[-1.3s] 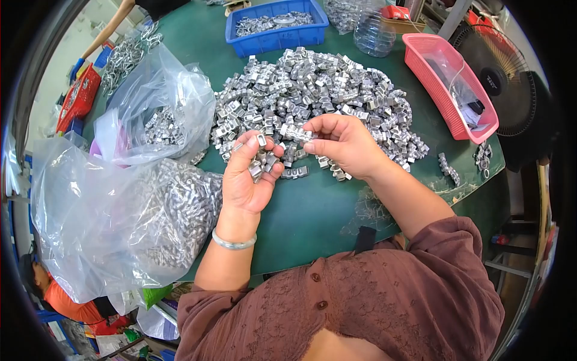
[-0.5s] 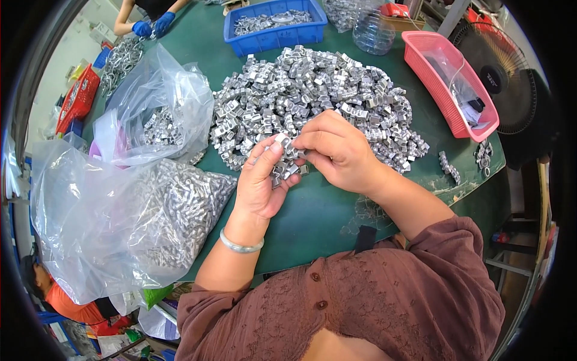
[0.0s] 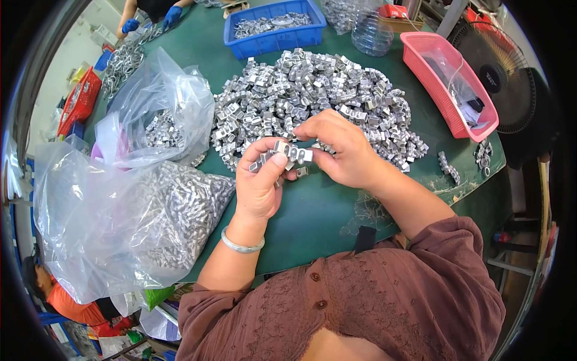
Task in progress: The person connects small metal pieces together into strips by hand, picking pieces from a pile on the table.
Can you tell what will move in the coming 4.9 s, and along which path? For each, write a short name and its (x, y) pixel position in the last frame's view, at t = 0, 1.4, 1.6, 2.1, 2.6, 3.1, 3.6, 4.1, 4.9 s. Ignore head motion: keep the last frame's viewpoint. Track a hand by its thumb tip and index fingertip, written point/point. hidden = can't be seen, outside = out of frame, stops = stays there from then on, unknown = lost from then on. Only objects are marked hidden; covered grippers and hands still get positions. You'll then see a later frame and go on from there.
silver metal strip: hidden (290, 147) (287, 152) (294, 155) (285, 152) (285, 151) (257, 162) (257, 166) (279, 180)
left hand: (278, 155)/(280, 144) (196, 80)/(198, 74) (254, 134)/(270, 135) (267, 148)/(284, 149) (275, 155)/(279, 136) (288, 162)/(282, 142) (244, 151)/(253, 141) (247, 149)/(254, 143) (275, 154)/(280, 152)
right hand: (314, 152)/(303, 134) (309, 146)/(301, 148) (307, 147)/(298, 152) (311, 147)/(297, 148) (311, 155)/(298, 146) (304, 157)/(300, 140) (311, 159)/(308, 148) (310, 161)/(301, 148) (316, 160)/(294, 130)

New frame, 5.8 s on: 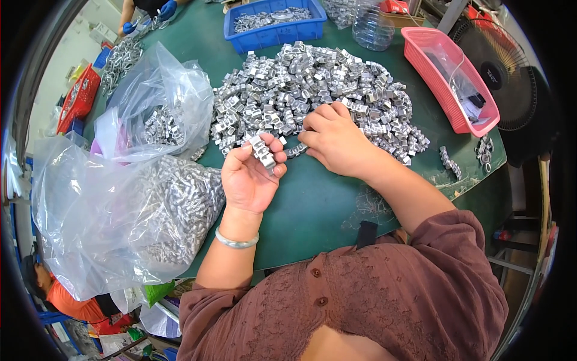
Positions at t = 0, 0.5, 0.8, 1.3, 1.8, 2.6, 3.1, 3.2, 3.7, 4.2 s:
silver metal strip: (262, 152) (257, 158) (277, 175) (285, 178) (286, 179) (275, 164) hidden hidden hidden hidden
silver metal strip: (296, 150) (292, 147) (297, 143) (295, 144) (292, 148) (270, 142) (242, 151) (239, 149) hidden hidden
silver metal strip: hidden hidden hidden hidden hidden hidden (281, 160) (281, 160) (282, 151) (294, 138)
left hand: (249, 145)/(269, 138) (255, 144)/(256, 134) (280, 149)/(279, 151) (283, 147)/(289, 157) (285, 147)/(291, 158) (266, 151)/(268, 137) (227, 156)/(238, 149) (221, 147)/(233, 144) (232, 138)/(227, 125) (268, 144)/(272, 143)
right hand: (314, 149)/(306, 140) (313, 146)/(312, 145) (314, 137)/(312, 137) (313, 141)/(312, 139) (311, 151)/(309, 147) (319, 131)/(312, 127) (303, 145)/(300, 137) (297, 158)/(290, 143) (295, 163)/(292, 151) (312, 129)/(301, 130)

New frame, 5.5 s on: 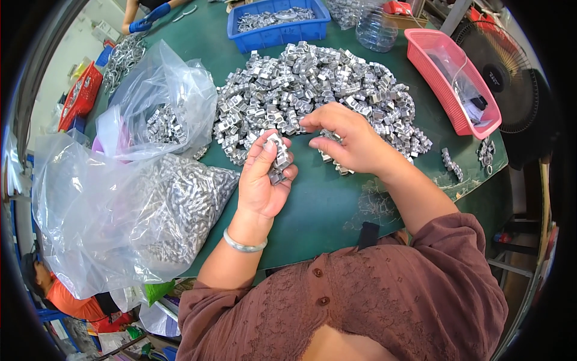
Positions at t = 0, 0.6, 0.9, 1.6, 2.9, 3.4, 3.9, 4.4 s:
silver metal strip: hidden (324, 151) (307, 153) (302, 140) (279, 148) (273, 153) hidden hidden
left hand: (269, 144)/(270, 132) (275, 147)/(275, 136) (280, 150)/(276, 138) (278, 148)/(276, 140) (267, 151)/(269, 126) (258, 149)/(268, 128) (263, 148)/(265, 133) (292, 152)/(294, 152)
right hand: (318, 141)/(308, 126) (334, 163)/(323, 141) (324, 168)/(303, 141) (321, 131)/(306, 124) (333, 139)/(323, 131) (313, 132)/(315, 133) (321, 127)/(320, 125) (319, 135)/(314, 136)

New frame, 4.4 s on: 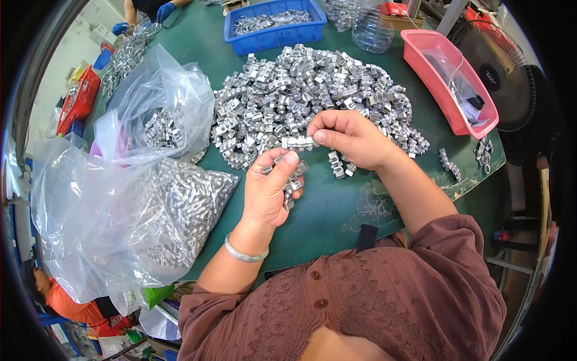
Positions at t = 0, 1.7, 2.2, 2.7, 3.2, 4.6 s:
silver metal strip: hidden hidden (313, 128) (307, 138) (298, 146) (296, 149)
left hand: (290, 155)/(292, 155) (148, 104)/(163, 92) (170, 89)/(164, 86) (290, 138)/(297, 134) (282, 140)/(292, 127) (303, 155)/(276, 118)
right hand: (316, 138)/(311, 139) (330, 145)/(331, 145) (323, 136)/(313, 120) (316, 142)/(306, 119) (316, 152)/(301, 127) (313, 137)/(298, 121)

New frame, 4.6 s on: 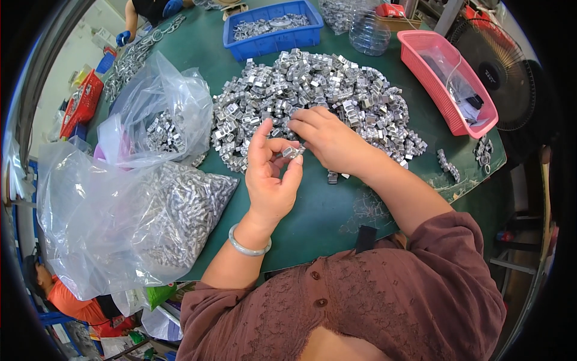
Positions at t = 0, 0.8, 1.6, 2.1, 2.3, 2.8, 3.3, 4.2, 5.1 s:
silver metal strip: (291, 153) (282, 155) (262, 166) (272, 172) (276, 174) (280, 174) hidden hidden hidden
silver metal strip: hidden (305, 157) (295, 143) (295, 142) (294, 144) (294, 149) (292, 146) (281, 161) (282, 178)
silver metal strip: hidden hidden hidden hidden hidden hidden hidden (303, 145) (294, 153)
left hand: (299, 158)/(272, 122) (286, 153)/(261, 121) (254, 144)/(262, 136) (277, 146)/(285, 144) (276, 143)/(282, 149) (280, 144)/(288, 144) (290, 153)/(289, 134) (301, 157)/(295, 149) (280, 144)/(286, 152)
right hand: (309, 140)/(295, 125) (312, 160)/(304, 146) (309, 155)/(311, 147) (308, 149)/(301, 142) (310, 150)/(297, 139) (311, 149)/(296, 126) (308, 149)/(305, 143) (306, 131)/(302, 142) (306, 137)/(301, 148)

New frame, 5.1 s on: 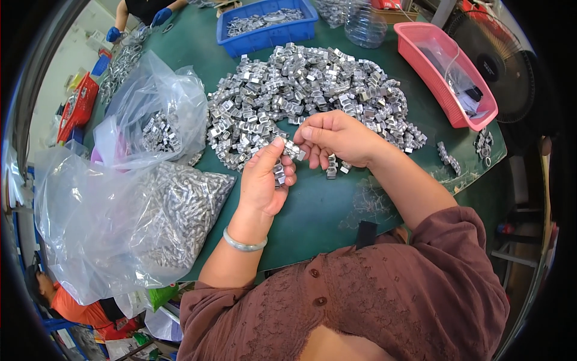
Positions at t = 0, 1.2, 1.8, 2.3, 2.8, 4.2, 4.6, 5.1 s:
silver metal strip: (291, 149) (264, 139) hidden hidden hidden hidden hidden hidden
silver metal strip: hidden hidden (285, 146) (286, 133) (288, 135) (248, 152) hidden hidden
silver metal strip: hidden hidden (278, 171) (278, 171) (278, 171) (278, 171) (287, 158) (293, 133)
left hand: (277, 139)/(284, 148) (245, 141)/(266, 128) (233, 134)/(235, 129) (256, 137)/(261, 135) (266, 138)/(272, 142) (224, 130)/(233, 125) (240, 134)/(237, 127) (269, 139)/(279, 144)
right hand: (304, 132)/(299, 143) (294, 164)/(285, 151) (298, 160)/(297, 150) (305, 129)/(293, 126) (307, 129)/(291, 125) (297, 171)/(288, 162) (304, 152)/(300, 146) (311, 131)/(303, 117)

